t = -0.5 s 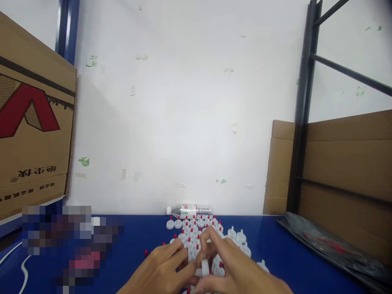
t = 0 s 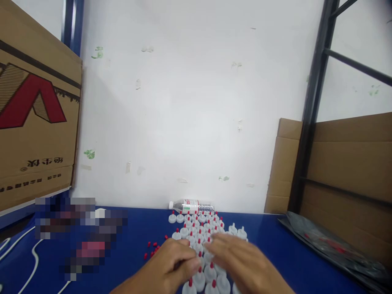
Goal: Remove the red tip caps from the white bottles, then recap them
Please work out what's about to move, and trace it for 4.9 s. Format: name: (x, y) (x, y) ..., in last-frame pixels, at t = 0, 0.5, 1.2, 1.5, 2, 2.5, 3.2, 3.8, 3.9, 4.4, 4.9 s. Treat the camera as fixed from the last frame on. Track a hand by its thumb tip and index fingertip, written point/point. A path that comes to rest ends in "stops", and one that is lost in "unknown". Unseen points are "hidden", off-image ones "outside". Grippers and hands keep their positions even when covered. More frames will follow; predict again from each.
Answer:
white nozzle lid: (208, 252) (235, 251) hidden hidden hidden hidden hidden hidden hidden hidden hidden
white nozzle lid: hidden hidden hidden (198, 259) (208, 276) (258, 243) hidden hidden hidden (258, 249) (258, 249)
white nozzle lid: hidden hidden hidden hidden hidden hidden hidden (200, 225) (210, 215) (241, 211) (241, 224)
left hand: (201, 256)/(187, 282) (165, 257)/(175, 265) (192, 284)/(190, 286) (194, 253)/(191, 263) (193, 262)/(191, 281) (180, 258)/(179, 263) (199, 267)/(191, 276) (168, 216)/(160, 243) (161, 209)/(152, 234) (178, 253)/(176, 258) (176, 260)/(176, 262)
right hand: (221, 259)/(210, 245) (229, 256)/(231, 253) (218, 268)/(215, 272) outside/(189, 278) (205, 288)/(200, 285) (260, 244)/(252, 235) (233, 261)/(226, 234) (203, 229)/(198, 226) (211, 218)/(209, 214) (239, 208)/(239, 212) (240, 217)/(240, 221)

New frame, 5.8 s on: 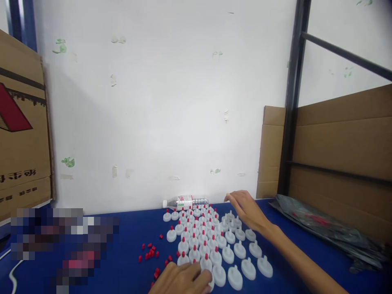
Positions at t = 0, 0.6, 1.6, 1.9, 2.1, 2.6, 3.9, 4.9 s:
white nozzle lid: hidden (201, 256) (242, 207) hidden hidden hidden hidden hidden
white nozzle lid: hidden hidden (183, 264) (183, 264) (183, 262) (200, 246) (245, 202) hidden
right hand: (230, 197)/(226, 205) (198, 262)/(192, 251) (238, 202)/(238, 205) (235, 205)/(237, 217) (235, 199)/(237, 213) (198, 262)/(190, 229) (242, 202)/(244, 203) (229, 198)/(227, 205)

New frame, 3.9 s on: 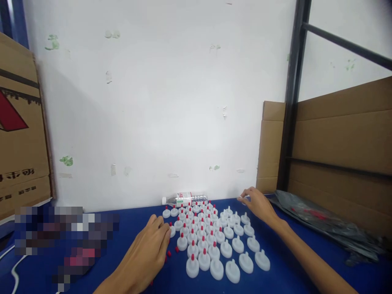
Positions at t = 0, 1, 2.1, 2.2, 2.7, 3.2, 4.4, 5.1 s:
white nozzle lid: (192, 266) (195, 269) (194, 239) (211, 209) (244, 194) (242, 207) hidden hidden
white nozzle lid: hidden hidden hidden (213, 252) (213, 252) (213, 252) (214, 252) (203, 261)
red tip cap: hidden hidden hidden (214, 245) (214, 245) (214, 245) (214, 244) (193, 263)
left hand: (170, 230)/(168, 245) (191, 264)/(197, 270) (180, 245)/(186, 248) (175, 239)/(178, 251) (183, 260)/(186, 268) (145, 206)/(136, 226) (167, 232)/(163, 252) (194, 258)/(191, 258)
right hand: (240, 198)/(242, 199) (227, 194)/(225, 201) (198, 240)/(192, 225) (211, 214)/(207, 203) (242, 195)/(239, 192) (241, 202)/(243, 204) (212, 256)/(211, 247) (198, 259)/(193, 260)

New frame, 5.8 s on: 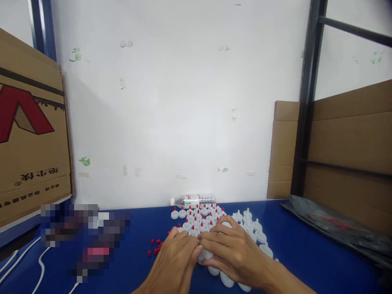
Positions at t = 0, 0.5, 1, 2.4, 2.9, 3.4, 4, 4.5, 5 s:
white nozzle lid: (206, 254) (250, 194) (253, 213) hidden hidden hidden hidden hidden hidden
white nozzle lid: hidden (202, 254) (202, 254) (207, 250) (223, 216) (244, 214) (240, 218) hidden hidden
white nozzle lid: (214, 264) (214, 264) (214, 264) (214, 264) (214, 264) (214, 264) (214, 264) (214, 265) (202, 246)
left hand: (194, 245)/(195, 263) (192, 252)/(195, 257) (194, 270)/(198, 269) (199, 247)/(199, 251) (187, 249)/(192, 244) (188, 274)/(199, 275) (192, 266)/(200, 271) (185, 243)/(190, 249) (202, 264)/(196, 259)
right hand: (207, 254)/(201, 245) (247, 193)/(246, 193) (251, 206)/(254, 210) (207, 258)/(201, 247) (222, 219)/(219, 213) (239, 210)/(241, 212) (239, 216)/(239, 218) (212, 259)/(215, 254) (211, 259)/(208, 255)

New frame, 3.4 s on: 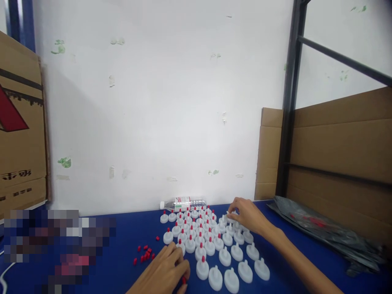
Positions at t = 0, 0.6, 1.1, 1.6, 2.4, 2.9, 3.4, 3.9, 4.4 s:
white nozzle lid: (203, 269) (203, 269) (202, 270) (191, 251) (196, 263) (195, 240) (226, 204) (224, 205) hidden
red tip cap: (203, 259) (203, 259) (203, 258) (196, 259) (186, 264) (185, 262) (183, 261) hidden hidden
left hand: (176, 282)/(187, 282) (180, 272)/(188, 278) (173, 249)/(179, 255) (190, 270)/(185, 265) (190, 260)/(187, 262) (180, 252)/(179, 269) (181, 264)/(184, 269) (183, 268)/(187, 272) (186, 278)/(189, 274)
right hand: (228, 213)/(230, 214) (228, 219)/(228, 221) (200, 264)/(203, 258) (198, 264)/(196, 260) (195, 289)/(192, 260) (203, 240)/(197, 230) (223, 204)/(223, 204) (222, 202)/(221, 205) (214, 218)/(214, 217)

